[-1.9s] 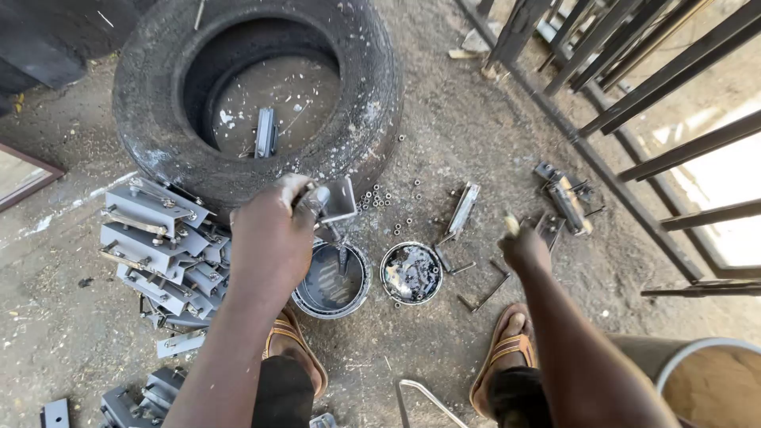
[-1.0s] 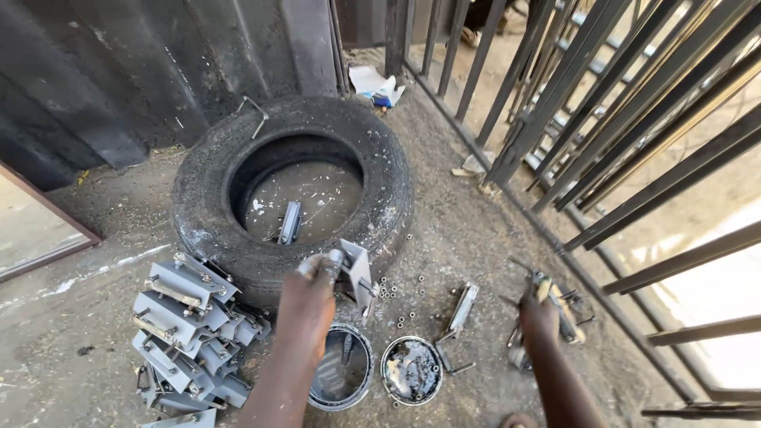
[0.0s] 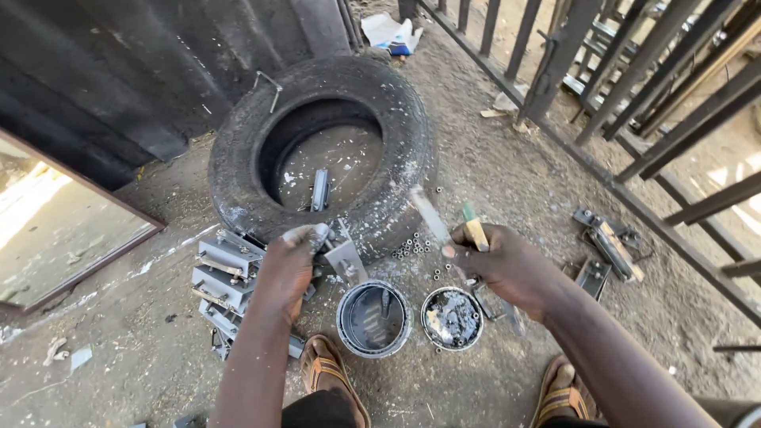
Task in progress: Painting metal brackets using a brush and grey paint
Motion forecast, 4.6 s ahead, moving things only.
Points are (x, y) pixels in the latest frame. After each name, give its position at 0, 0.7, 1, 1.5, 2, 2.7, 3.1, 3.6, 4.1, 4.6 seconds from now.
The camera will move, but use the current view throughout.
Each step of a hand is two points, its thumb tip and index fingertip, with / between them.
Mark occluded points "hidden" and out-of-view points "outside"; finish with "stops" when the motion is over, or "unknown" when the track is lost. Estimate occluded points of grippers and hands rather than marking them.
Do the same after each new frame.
grey painted angle bracket: (344, 258) (354, 277) (363, 280) (367, 278) (367, 271) (366, 274) (367, 275) (366, 278) (375, 278) (368, 276)
paintbrush with green-tipped handle: (490, 264) (478, 271) (469, 272) (465, 274) (459, 276) (458, 273) (452, 276) (450, 280) (445, 272) (443, 277)
flat metal bar with two bolts: (438, 228) (422, 254) (423, 246) (425, 246) (416, 254) (422, 251) (418, 257) (413, 263) (410, 261) (396, 266)
left hand: (320, 243)/(329, 245) (328, 244)/(336, 240) (334, 247)/(344, 242) (339, 247)/(349, 243) (338, 246)/(346, 251) (331, 249)/(339, 253) (335, 247)/(341, 256) (333, 246)/(342, 256) (353, 249)/(360, 254) (342, 254)/(355, 246)
right hand: (455, 264)/(454, 256) (446, 276)/(432, 265) (439, 268)/(424, 254) (440, 267)/(420, 251) (428, 262)/(418, 254) (428, 242)/(418, 249) (420, 247)/(420, 261) (413, 244)/(413, 270) (414, 231)/(426, 259) (401, 252)/(402, 240)

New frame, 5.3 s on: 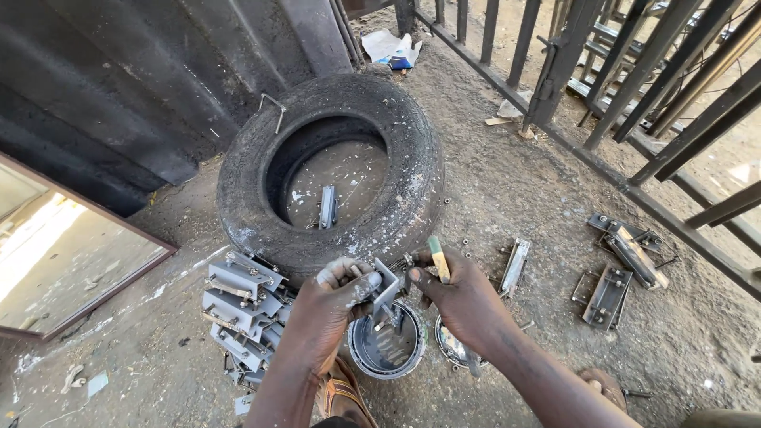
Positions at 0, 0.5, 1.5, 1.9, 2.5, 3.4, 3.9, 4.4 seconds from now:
grey painted angle bracket: (384, 289) (364, 288) (357, 286) (352, 289) (373, 315) (369, 291) (386, 299) (392, 279)
paintbrush with green-tipped handle: (453, 297) (470, 296) (457, 313) (459, 314) (460, 311) (450, 311) (445, 308) (450, 290)
flat metal bar with two bolts: (413, 276) (399, 266) (387, 260) (366, 280) (397, 307) (381, 304) (410, 287) (415, 260)
left hand: (377, 279)/(373, 277) (338, 272)/(344, 264) (316, 279)/(327, 257) (328, 283)/(332, 268) (358, 293)/(365, 288) (351, 268)/(355, 263) (366, 261)/(362, 266) (390, 290)/(383, 266)
right hand: (411, 271)/(409, 270) (427, 250)/(410, 261) (421, 260)/(428, 282) (404, 285)/(404, 291) (406, 324)/(391, 299) (395, 330)/(392, 256) (385, 331)/(392, 295) (390, 291)/(401, 269)

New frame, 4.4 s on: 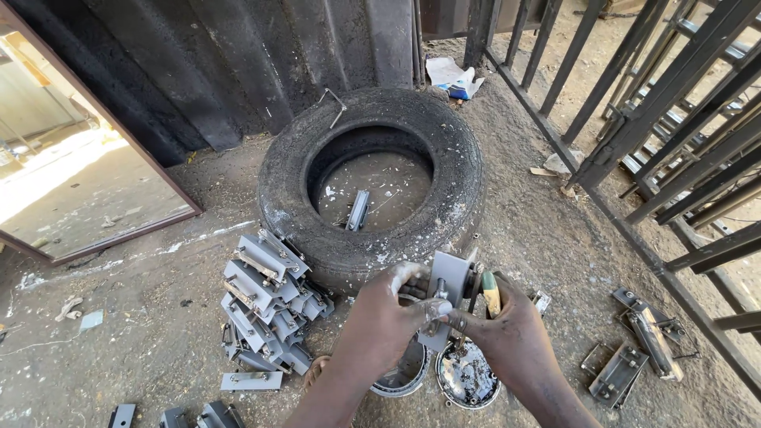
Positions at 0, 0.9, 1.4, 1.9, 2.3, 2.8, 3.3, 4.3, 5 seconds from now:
grey painted angle bracket: (444, 297) (455, 310) (457, 313) (453, 317) (439, 308) (333, 284) (317, 247) (324, 244) (324, 246)
paintbrush with green-tipped handle: (498, 323) (506, 337) (508, 341) (522, 338) (518, 322) (400, 304) (366, 252) (356, 269) (362, 270)
flat metal bar with two bolts: (471, 285) (477, 292) (476, 308) (476, 323) (465, 310) (373, 263) (327, 239) (333, 242) (334, 243)
left hand: (446, 308)/(438, 283) (464, 286)/(443, 296) (443, 282)/(433, 282) (440, 287)/(439, 291) (426, 278)/(428, 292) (378, 217)/(368, 226) (368, 200)/(375, 211) (427, 226)/(436, 237) (411, 222)/(417, 240)
right hand: (438, 308)/(451, 289) (448, 310)/(452, 291) (449, 323)/(458, 315) (471, 346)/(465, 312) (475, 333)/(488, 325) (419, 278)/(370, 249) (330, 247)/(357, 244) (330, 261)/(348, 248) (339, 255)/(352, 244)

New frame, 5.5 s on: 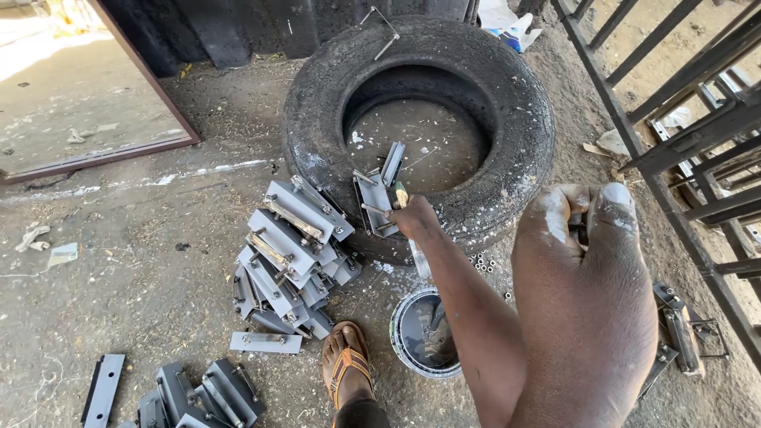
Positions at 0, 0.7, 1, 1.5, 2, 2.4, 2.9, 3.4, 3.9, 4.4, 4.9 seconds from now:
grey painted angle bracket: (375, 203) (364, 221) stops
paintbrush with green-tipped handle: (411, 231) (407, 240) (525, 293) (652, 380) (598, 331) (737, 317) outside outside outside outside outside
flat metal bar with two bolts: (385, 200) (375, 216) stops
unpainted steel bracket with bolts: (576, 303) (576, 303) (576, 303) (576, 303) (586, 309) (700, 277) outside (735, 359) (717, 361) (752, 381) (739, 398)
left hand: (540, 163)/(554, 184) (591, 193)/(608, 218) (619, 275)/(610, 309) (621, 364)/(609, 355) (646, 356)/(633, 352) (674, 310)/(645, 302) (648, 262)/(688, 306) (657, 280)/(656, 290) (610, 291)/(629, 306) (631, 298)/(659, 328) (671, 318)/(690, 336)
right hand: (392, 214)/(399, 211) (392, 224)/(393, 215) (515, 271)/(515, 277) (636, 355)/(661, 377) (589, 309)/(591, 318) (711, 282)/(706, 288) (748, 346)/(738, 345) (734, 346)/(736, 345) outside/(746, 334) outside outside/(712, 355)

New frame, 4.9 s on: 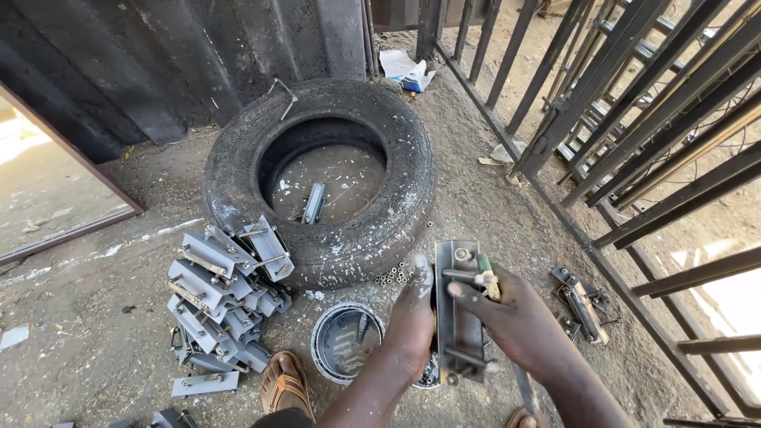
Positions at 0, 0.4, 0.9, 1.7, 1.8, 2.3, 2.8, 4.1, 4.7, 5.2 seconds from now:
paintbrush with green-tipped handle: (503, 321) (515, 306) (515, 317) (521, 302) (517, 300) (525, 300) (496, 324) (474, 337) (459, 345) (461, 343)
unpainted steel bracket with bolts: (459, 311) (446, 308) (422, 284) (419, 277) (423, 278) (421, 281) (425, 279) (386, 275) stops
left hand: (432, 268)/(459, 281) (441, 265)/(458, 280) (423, 266)/(408, 251) (418, 265)/(399, 248) (422, 270)/(403, 249) (425, 269)/(412, 259) (424, 266)/(407, 248) (376, 245)/(388, 267) (368, 232)/(380, 255) (376, 224)/(381, 257)
right hand: (451, 286)/(439, 285) (461, 278)/(479, 276) (488, 295)/(469, 288) (497, 288)/(469, 266) (492, 290)/(470, 258) (496, 261)/(486, 273) (466, 260)/(463, 274) (429, 283)/(434, 304) (429, 303)/(412, 289) (430, 287)/(414, 289)

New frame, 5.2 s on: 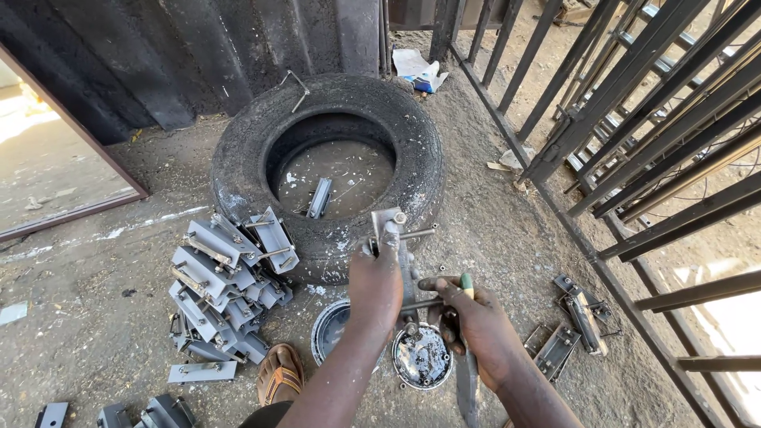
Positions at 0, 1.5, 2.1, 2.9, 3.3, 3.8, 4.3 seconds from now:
paintbrush with green-tipped handle: (467, 345) (458, 349) (455, 351) (448, 295) (459, 341) (488, 300) (471, 307)
unpainted steel bracket with bolts: (397, 267) (382, 266) (380, 269) (361, 249) (386, 268) (378, 273) (382, 281)
left hand: (388, 220)/(391, 253) (386, 213)/(393, 225) (385, 217)/(393, 241) (350, 198)/(323, 230) (373, 217)/(359, 251) (367, 227)/(379, 265) (370, 230)/(386, 259)
right hand: (439, 286)/(422, 287) (441, 289)/(423, 289) (443, 292)/(427, 296) (434, 258)/(431, 261) (417, 299)/(420, 310) (436, 292)/(447, 269) (426, 307)/(432, 274)

